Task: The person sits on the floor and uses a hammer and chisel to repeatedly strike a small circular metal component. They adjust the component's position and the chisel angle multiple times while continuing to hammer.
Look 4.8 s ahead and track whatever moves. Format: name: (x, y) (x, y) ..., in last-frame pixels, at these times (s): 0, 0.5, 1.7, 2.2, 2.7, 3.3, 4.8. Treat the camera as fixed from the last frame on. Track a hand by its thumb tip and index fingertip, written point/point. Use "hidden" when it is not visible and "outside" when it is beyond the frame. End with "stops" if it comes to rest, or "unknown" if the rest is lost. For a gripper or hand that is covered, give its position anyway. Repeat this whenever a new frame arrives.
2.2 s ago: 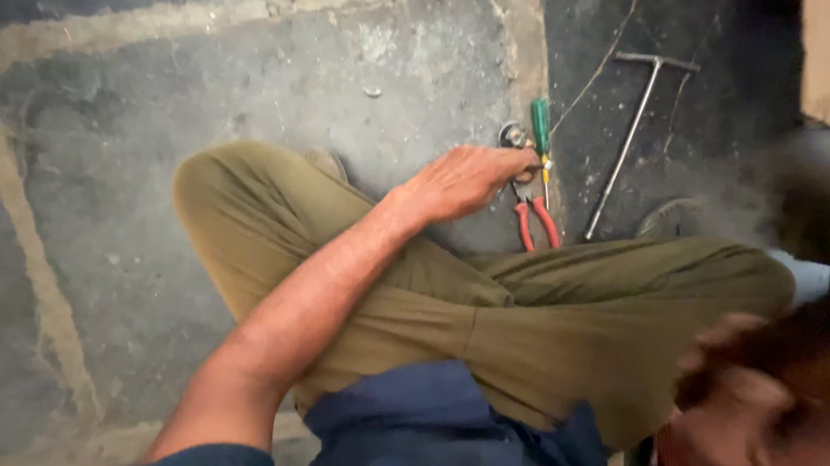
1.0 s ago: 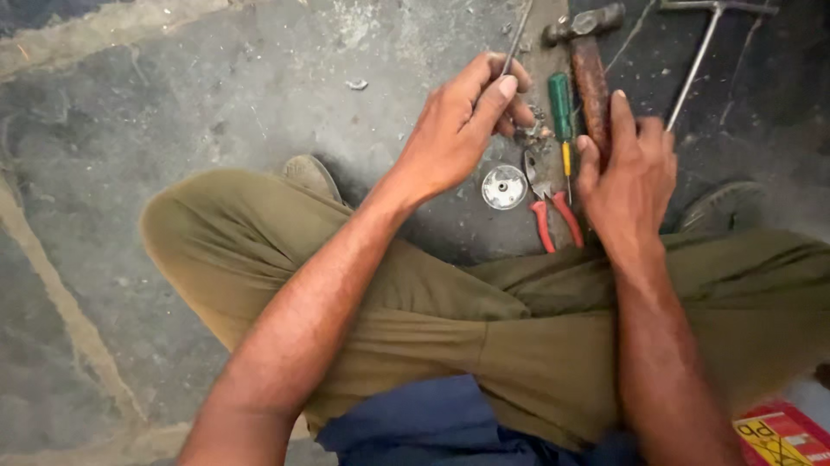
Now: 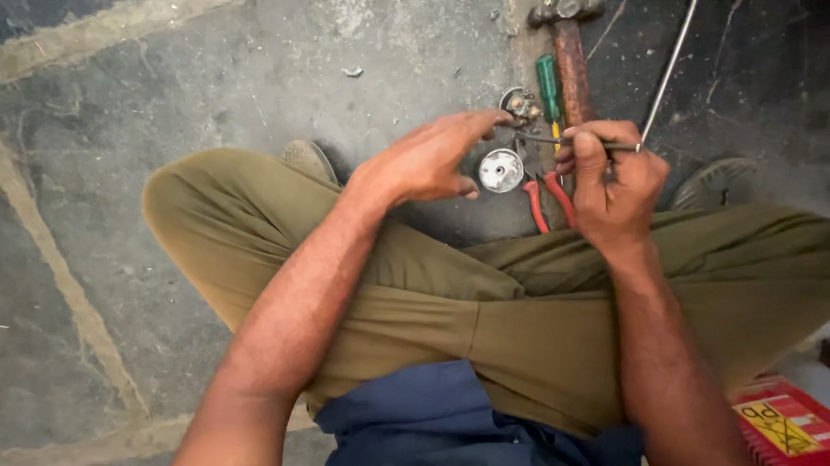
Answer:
ball-peen hammer with wooden handle: (575, 93) (575, 93) (575, 93) (617, 105) (647, 220) (700, 222) (741, 231)
thin metal chisel: (577, 144) (575, 157) (526, 144) (547, 132) (556, 137) stops
left hand: (474, 194)/(509, 116) (507, 153)/(526, 111) (517, 167)/(525, 159) (521, 156)/(532, 149) (523, 152)/(557, 136) (527, 151)/(549, 143) (535, 152)/(551, 141)
right hand: (584, 130)/(577, 139) (568, 144)/(571, 152) (571, 111)/(594, 83) (608, 106)/(625, 85) (646, 275)/(691, 194) (658, 285)/(707, 204) (717, 293)/(797, 210)

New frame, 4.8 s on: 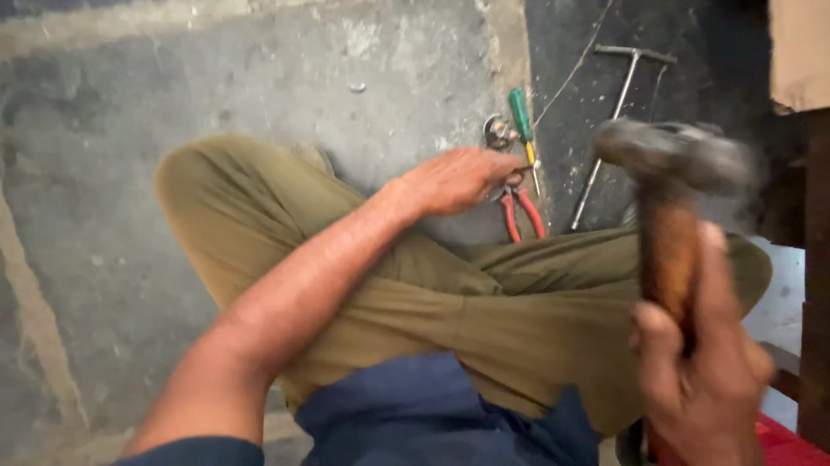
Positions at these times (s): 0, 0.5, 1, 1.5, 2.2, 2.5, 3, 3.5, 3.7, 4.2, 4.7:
ball-peen hammer with wooden handle: (670, 239) (629, 124) (536, 135) (536, 135) (536, 135) (536, 135) (536, 135) (536, 142) (559, 141) (606, 179) (690, 174)
thin metal chisel: (524, 168) (527, 145) (540, 143) (562, 189) (545, 191) (543, 175) (521, 124) (499, 140) (507, 147) (522, 152) (537, 158)
round silver metal disc component: hidden (488, 194) (488, 194) (484, 201) (485, 192) (484, 178) (486, 176) hidden hidden hidden hidden
left hand: (506, 181)/(519, 173) (512, 172)/(502, 171) (522, 168)/(506, 168) (469, 224)/(495, 187) (460, 197)/(501, 179) (467, 183)/(515, 154) (509, 157)/(509, 141) (504, 165)/(492, 147) (504, 169)/(493, 153) (500, 166)/(505, 160) (497, 180)/(511, 166)
right hand: (654, 298)/(709, 231) (606, 157)/(660, 99) (551, 147)/(583, 112) (561, 172)/(552, 179) (529, 177)/(530, 181) (535, 164)/(532, 168) (579, 129)/(583, 121) (526, 169)/(554, 142) (560, 156)/(567, 139) (624, 238)/(653, 155) (677, 251)/(728, 172)

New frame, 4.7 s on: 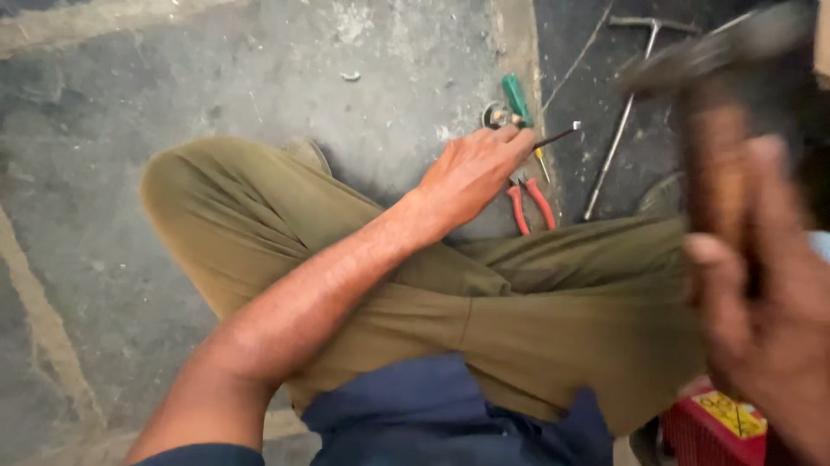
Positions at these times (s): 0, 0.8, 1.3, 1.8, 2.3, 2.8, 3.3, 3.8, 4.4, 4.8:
ball-peen hammer with wooden handle: (720, 162) (792, 215) (652, 188) (585, 122) (557, 113) stops
thin metal chisel: (547, 141) (544, 149) (545, 148) (533, 150) (575, 104) (604, 119) (625, 130) (626, 113) (534, 141) (517, 120)
left hand: (505, 165)/(519, 151) (506, 174)/(517, 155) (497, 169)/(514, 153) (500, 174)/(508, 155) (476, 184)/(498, 131) (470, 193)/(482, 137) (467, 199)/(457, 138) (473, 167)/(474, 115) (495, 158)/(506, 136) (503, 148)/(507, 133)
right hand: (701, 244)/(762, 155) (702, 249)/(800, 175) (642, 248)/(683, 185) (568, 147)/(626, 82) (563, 186)/(545, 154) (601, 144)/(600, 115) (616, 138)/(649, 108) (622, 128)/(635, 131) (522, 150)/(532, 130) (572, 136)/(588, 110)

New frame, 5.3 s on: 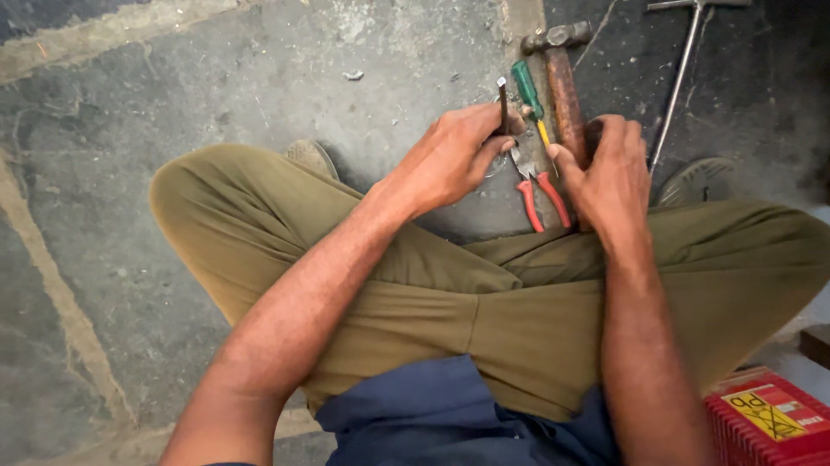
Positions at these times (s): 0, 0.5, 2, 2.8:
ball-peen hammer with wooden handle: (567, 114) (600, 111) (731, 283) (635, 186)
thin metal chisel: (503, 110) (527, 130) (530, 149) (524, 137)
left hand: (511, 140)/(509, 127) (508, 149)/(513, 142) (495, 156)/(522, 147) (492, 152)/(514, 139)
right hand: (554, 151)/(599, 125) (594, 127)/(606, 111) (638, 289)/(701, 228) (615, 224)/(654, 157)

